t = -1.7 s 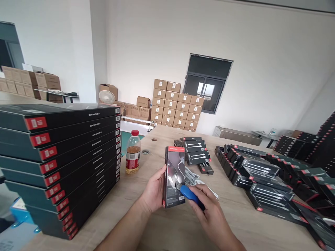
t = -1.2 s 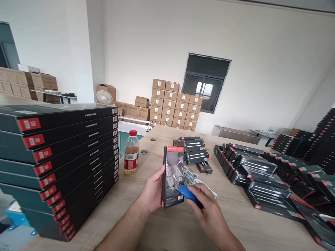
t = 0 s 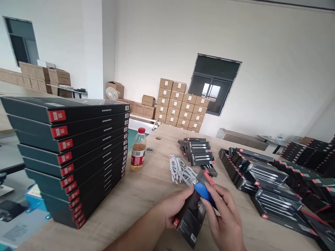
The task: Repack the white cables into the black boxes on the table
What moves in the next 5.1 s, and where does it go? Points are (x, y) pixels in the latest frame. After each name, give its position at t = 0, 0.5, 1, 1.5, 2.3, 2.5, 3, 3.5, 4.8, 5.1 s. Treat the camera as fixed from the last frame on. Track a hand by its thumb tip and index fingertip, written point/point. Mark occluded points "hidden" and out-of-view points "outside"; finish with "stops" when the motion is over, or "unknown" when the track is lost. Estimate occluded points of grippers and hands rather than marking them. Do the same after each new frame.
black cable box with red stripe: (195, 209) (182, 177) (179, 172) (183, 173) (186, 181) (183, 170) (179, 175) (170, 175) (196, 183) (202, 199)
blue utility knife: (203, 192) (212, 187) (203, 205) (212, 202) (230, 196) (233, 194) (228, 197) (217, 193) (284, 231) (284, 231)
clear plastic wrap: hidden hidden hidden hidden hidden hidden hidden hidden (209, 200) (230, 191)
left hand: (192, 183)/(198, 200) (179, 179)/(183, 164) (180, 183)/(185, 162) (186, 189)/(191, 170) (188, 194)/(182, 167) (189, 183)/(191, 164) (169, 163)/(176, 162) (166, 156)/(181, 162) (196, 186)/(199, 194) (198, 202)/(200, 204)
right hand: (206, 199)/(203, 185) (202, 192)/(199, 181) (191, 199)/(188, 193) (195, 187)/(194, 187) (202, 180)/(201, 182) (203, 181)/(203, 181) (199, 185)/(198, 186) (195, 198)/(194, 195) (216, 187)/(209, 202) (239, 181)/(233, 187)

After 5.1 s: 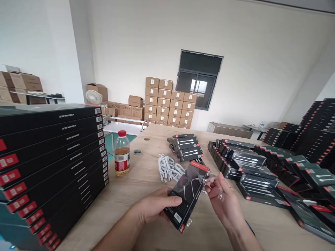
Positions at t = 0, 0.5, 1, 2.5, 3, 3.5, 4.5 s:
black cable box with red stripe: (187, 196) (187, 209) (189, 177) (165, 171) (166, 173) (173, 177) (161, 189)
clear plastic wrap: (213, 184) (216, 190) (200, 195) (229, 214) hidden hidden hidden
left hand: (182, 200)/(186, 202) (174, 214)/(183, 203) (185, 185)/(185, 177) (164, 176)/(171, 163) (172, 172)/(173, 161) (181, 189)/(175, 167) (177, 199)/(184, 181)
right hand: (219, 173)/(215, 180) (237, 172)/(241, 186) (206, 176)/(198, 189) (241, 203)/(243, 217) unknown

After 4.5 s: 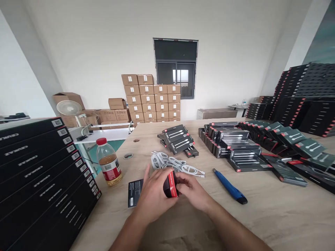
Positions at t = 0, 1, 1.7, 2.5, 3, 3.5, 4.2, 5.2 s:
black cable box with red stripe: (154, 188) (154, 191) (157, 191) (157, 188) (154, 185) (153, 188) (141, 195) (143, 193)
left hand: (172, 193)/(176, 174) (175, 198)/(182, 176) (175, 201)/(187, 179) (173, 192)/(177, 172) (169, 187)/(172, 169) (169, 188)/(176, 171) (164, 194)/(170, 172) (162, 187)/(165, 164)
right hand: (177, 188)/(168, 182) (179, 190)/(172, 187) (178, 189)/(168, 182) (181, 182)/(179, 181) (179, 175)/(179, 170) (173, 178)/(173, 182) (188, 178)/(187, 178) (169, 184)/(162, 179)

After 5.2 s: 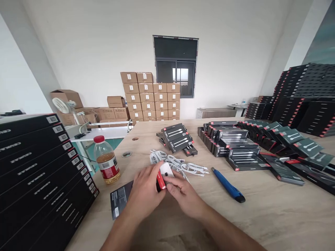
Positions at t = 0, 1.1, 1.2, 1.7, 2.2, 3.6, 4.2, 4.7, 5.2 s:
black cable box with red stripe: (140, 191) (176, 189) (174, 186) (173, 193) (174, 195) outside outside outside outside
left hand: (160, 185)/(164, 162) (165, 174)/(167, 165) (162, 173)/(166, 167) (165, 183)/(168, 178) (164, 185)/(170, 181) unknown
right hand: (168, 183)/(161, 178) (185, 171)/(184, 162) (183, 174)/(184, 165) (183, 179)/(185, 168) (184, 181)/(181, 179) (177, 181)/(174, 176) unknown

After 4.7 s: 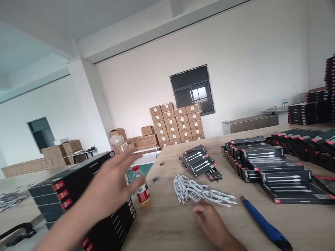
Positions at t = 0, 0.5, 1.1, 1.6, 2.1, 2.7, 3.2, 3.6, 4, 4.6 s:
black cable box with red stripe: (197, 156) (197, 154) (180, 156) (170, 196) (166, 199) (171, 198) (172, 199) (171, 198) (172, 198) (174, 199)
blue utility knife: (266, 224) (266, 224) (266, 224) (232, 203) (204, 184) (184, 212) (183, 214) (183, 213) (183, 213) (183, 210)
left hand: (143, 174)/(141, 155) (195, 158)/(191, 148) (183, 158)/(184, 160) (163, 191)/(177, 191) (160, 192)/(172, 191) (165, 192)/(178, 191) (167, 191)/(178, 190) (166, 192)/(177, 190) (166, 192)/(178, 190) (168, 192)/(180, 191)
right hand: (198, 212)/(191, 215) (188, 216)/(189, 217) (190, 211)/(189, 214) (231, 199)/(233, 190) (209, 191)/(210, 182) (192, 215)/(186, 207) (190, 215)/(185, 207) (190, 215)/(184, 207) (191, 215)/(185, 207) (192, 212)/(186, 203)

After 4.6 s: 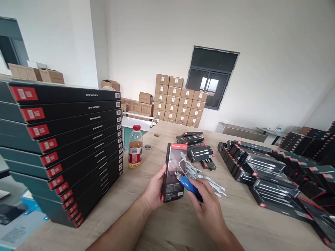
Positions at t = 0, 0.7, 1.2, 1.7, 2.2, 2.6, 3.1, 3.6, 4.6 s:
black cable box with red stripe: (175, 172) (172, 171) (173, 171) (173, 172) (173, 171) (173, 172) (182, 184) (170, 170) (167, 168)
blue utility knife: (189, 187) (187, 187) (188, 187) (188, 187) (188, 187) (188, 187) (195, 184) (199, 185) (184, 193)
left hand: (168, 163)/(181, 167) (168, 163)/(182, 169) (168, 164)/(182, 170) (168, 165)/(182, 171) (168, 164)/(182, 171) (168, 165)/(182, 172) (175, 169)/(189, 185) (166, 163)/(177, 165) (163, 169)/(175, 166)
right hand: (192, 190)/(188, 180) (191, 191)/(186, 181) (192, 191)/(186, 180) (193, 191)/(188, 181) (193, 191)/(188, 181) (193, 191)/(187, 181) (197, 187)/(193, 177) (197, 187)/(194, 176) (183, 198)/(179, 188)

